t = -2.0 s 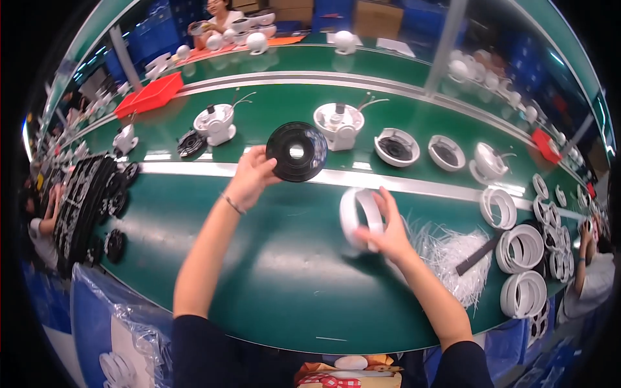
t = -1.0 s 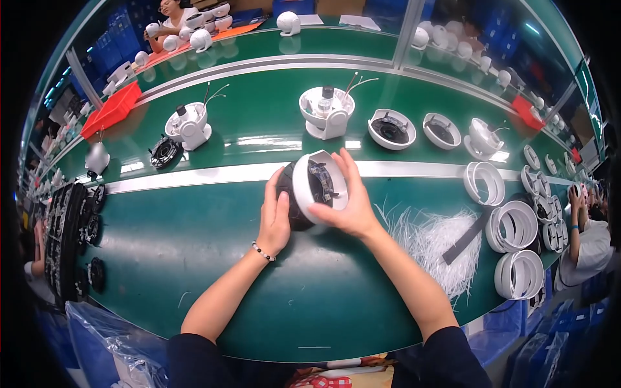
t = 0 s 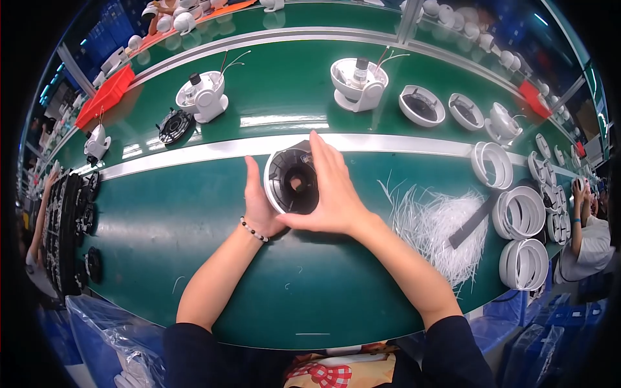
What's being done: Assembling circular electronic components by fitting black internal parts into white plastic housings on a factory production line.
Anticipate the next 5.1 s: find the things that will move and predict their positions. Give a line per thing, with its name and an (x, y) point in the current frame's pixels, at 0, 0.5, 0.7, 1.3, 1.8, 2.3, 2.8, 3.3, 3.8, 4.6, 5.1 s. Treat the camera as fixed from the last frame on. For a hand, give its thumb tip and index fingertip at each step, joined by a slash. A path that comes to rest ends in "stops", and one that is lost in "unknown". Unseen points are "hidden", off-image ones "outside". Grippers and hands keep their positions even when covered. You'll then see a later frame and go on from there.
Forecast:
black round camera insert: (295, 180) (272, 178) (298, 150) (258, 82) stops
white plastic housing ring: (294, 180) (273, 178) (298, 151) (258, 83) stops
black round camera insert: (176, 127) (176, 127) (176, 127) (176, 127) (195, 128) (182, 150) (180, 157) (173, 153) (171, 165) (161, 181) (154, 197)
white plastic housing ring: (493, 164) (493, 164) (493, 164) (467, 162) (483, 124) (281, 173) (240, 233) (220, 222) (205, 158) (192, 179) (164, 195)
left hand: (246, 154)/(305, 152) (256, 157)/(286, 149) (274, 123)/(299, 118) (237, 92)/(236, 83) (175, 119)/(167, 114) (166, 143)/(165, 132) (164, 171)/(165, 150) (173, 180)/(160, 153) (169, 190)/(181, 158) (156, 200)/(194, 169) (152, 167)/(191, 162)
right hand: (287, 217)/(317, 135) (269, 213)/(295, 136) (285, 195)/(327, 123) (463, 137)/(481, 147) (487, 132)/(494, 138) (289, 216)/(279, 211) (243, 270)/(230, 198) (214, 260)/(221, 171) (173, 184)/(236, 124) (178, 209)/(224, 138) (165, 232)/(202, 152)

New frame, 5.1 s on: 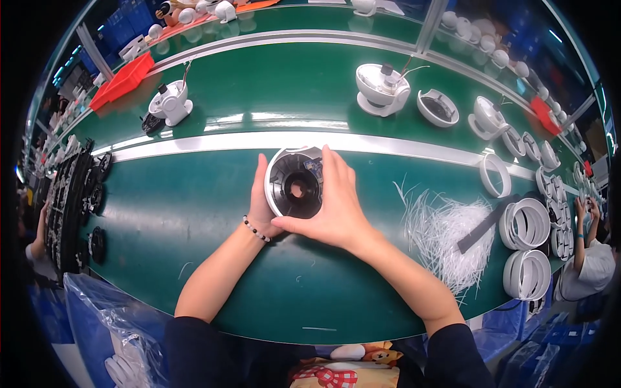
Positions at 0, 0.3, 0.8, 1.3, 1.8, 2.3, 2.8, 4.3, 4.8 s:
black round camera insert: (296, 186) (298, 189) (300, 138) (272, 94) (280, 97) stops
white plastic housing ring: (297, 184) (297, 186) (298, 139) (274, 93) (280, 97) stops
black round camera insert: (152, 123) (152, 123) (152, 123) (152, 123) (155, 129) (140, 120) (242, 173) (236, 186) (219, 189)
white plastic housing ring: (495, 175) (495, 175) (495, 175) (495, 175) (486, 172) (475, 129) (307, 239) (239, 187) (226, 189)
left hand: (260, 152)/(308, 152) (261, 152)/(311, 157) (284, 110)/(314, 107) (239, 100)/(241, 100) (155, 113)/(154, 117) (137, 133)/(135, 130) (214, 181)/(221, 162) (201, 162)/(238, 161) (187, 170)/(217, 163)
right hand: (283, 221)/(333, 146) (292, 229)/(319, 147) (325, 191)/(364, 124) (489, 215)/(503, 174) (474, 160)/(491, 163) (469, 169)/(475, 168) (320, 271)/(336, 226) (213, 210)/(253, 144) (192, 219)/(226, 154)

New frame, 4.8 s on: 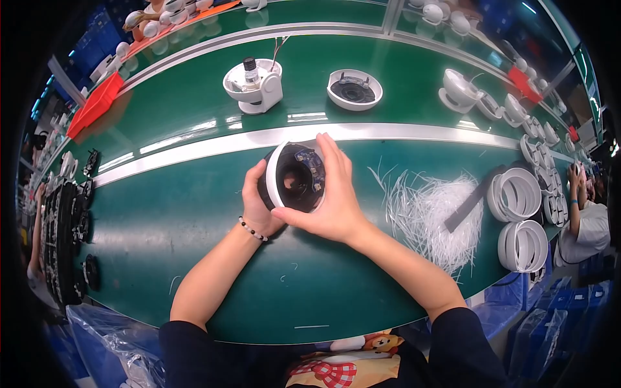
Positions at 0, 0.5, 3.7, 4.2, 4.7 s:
black round camera insert: (293, 179) (275, 184) (123, 85) stops
white plastic housing ring: (297, 179) (275, 184) (123, 85) stops
left hand: (262, 158)/(295, 151) (228, 161)/(288, 155) unknown
right hand: (282, 213)/(325, 137) (259, 217)/(304, 141) unknown

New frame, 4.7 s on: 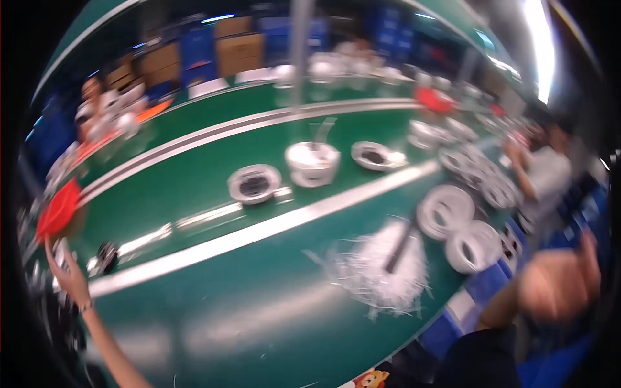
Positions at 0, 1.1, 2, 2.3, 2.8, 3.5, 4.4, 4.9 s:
black round camera insert: (107, 256) (138, 251) (192, 271) (199, 272) (190, 279) (198, 277) (222, 296) (231, 299)
white plastic housing ring: (447, 210) (383, 250) (267, 315) (243, 278) (239, 256) (234, 272) (228, 291) (233, 299)
left hand: (58, 259)/(44, 251) (144, 268)/(142, 260) (205, 288)/(186, 274) (213, 292)/(192, 278) (189, 287)/(179, 272) (192, 291)/(185, 276) (179, 279)/(217, 267) (188, 278)/(224, 268)

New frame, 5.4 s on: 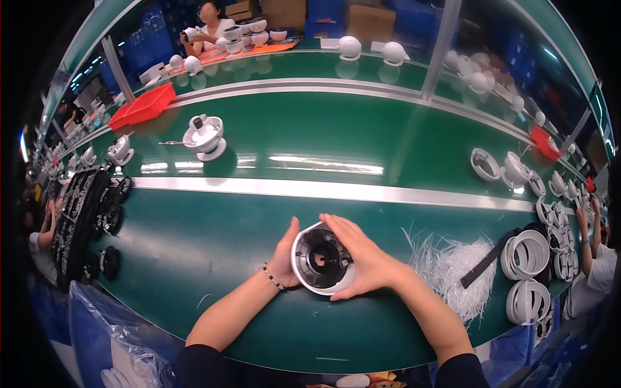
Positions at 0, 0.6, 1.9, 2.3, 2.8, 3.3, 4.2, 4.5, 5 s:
black round camera insert: (322, 259) (310, 160) (348, 143) stops
white plastic housing ring: (323, 259) (310, 160) (347, 144) stops
black round camera insert: (109, 263) (109, 263) (98, 246) (121, 234) (210, 233) (246, 206) (259, 219) (265, 230) (245, 236)
white plastic housing ring: (532, 302) (532, 302) (474, 253) (311, 292) (291, 301) (304, 285) (313, 275) (281, 234) (252, 238)
left hand: (295, 217)/(335, 227) (284, 146)/(297, 147) (108, 252)/(98, 239) (135, 246)/(130, 237) (212, 223)/(211, 204) (235, 203)/(235, 198) (251, 232)/(242, 205) (255, 259)/(263, 226) (214, 201)/(255, 205)
right hand: (336, 294)/(329, 215) (358, 304)/(380, 256) (479, 238)/(487, 241) (304, 269)/(289, 262) (276, 312)/(259, 264) (293, 319)/(282, 260) (284, 305)/(325, 241) (243, 249)/(300, 202) (232, 269)/(269, 194)

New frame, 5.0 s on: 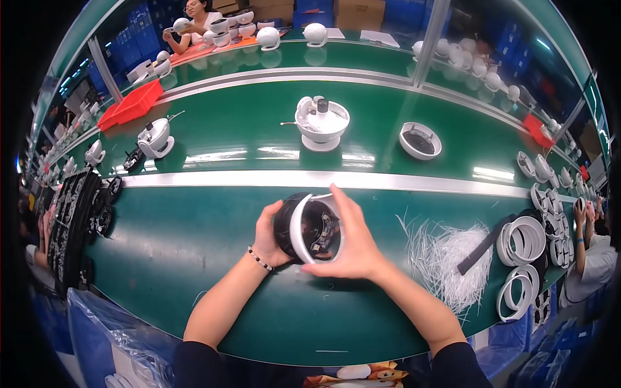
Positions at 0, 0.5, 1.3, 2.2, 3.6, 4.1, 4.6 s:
black round camera insert: (307, 229) (307, 227) (306, 224) (300, 235) (299, 160) (277, 137) (277, 137)
white plastic housing ring: (317, 229) (320, 224) (309, 223) (299, 234) (301, 160) (277, 137) (277, 137)
black round camera insert: (134, 158) (134, 158) (134, 158) (134, 158) (134, 158) (134, 158) (171, 160)
left hand: (273, 195)/(315, 196) (276, 200)/(316, 199) (274, 197)/(318, 197) (268, 196)/(314, 205) (281, 141)/(290, 154) (184, 132)/(189, 133) (183, 145)/(183, 140)
right hand: (310, 263)/(343, 183) (306, 257)/(347, 185) (292, 257)/(337, 189) (297, 264)/(319, 189) (352, 164)/(365, 153) (345, 174)/(338, 167) (269, 280)/(236, 242)

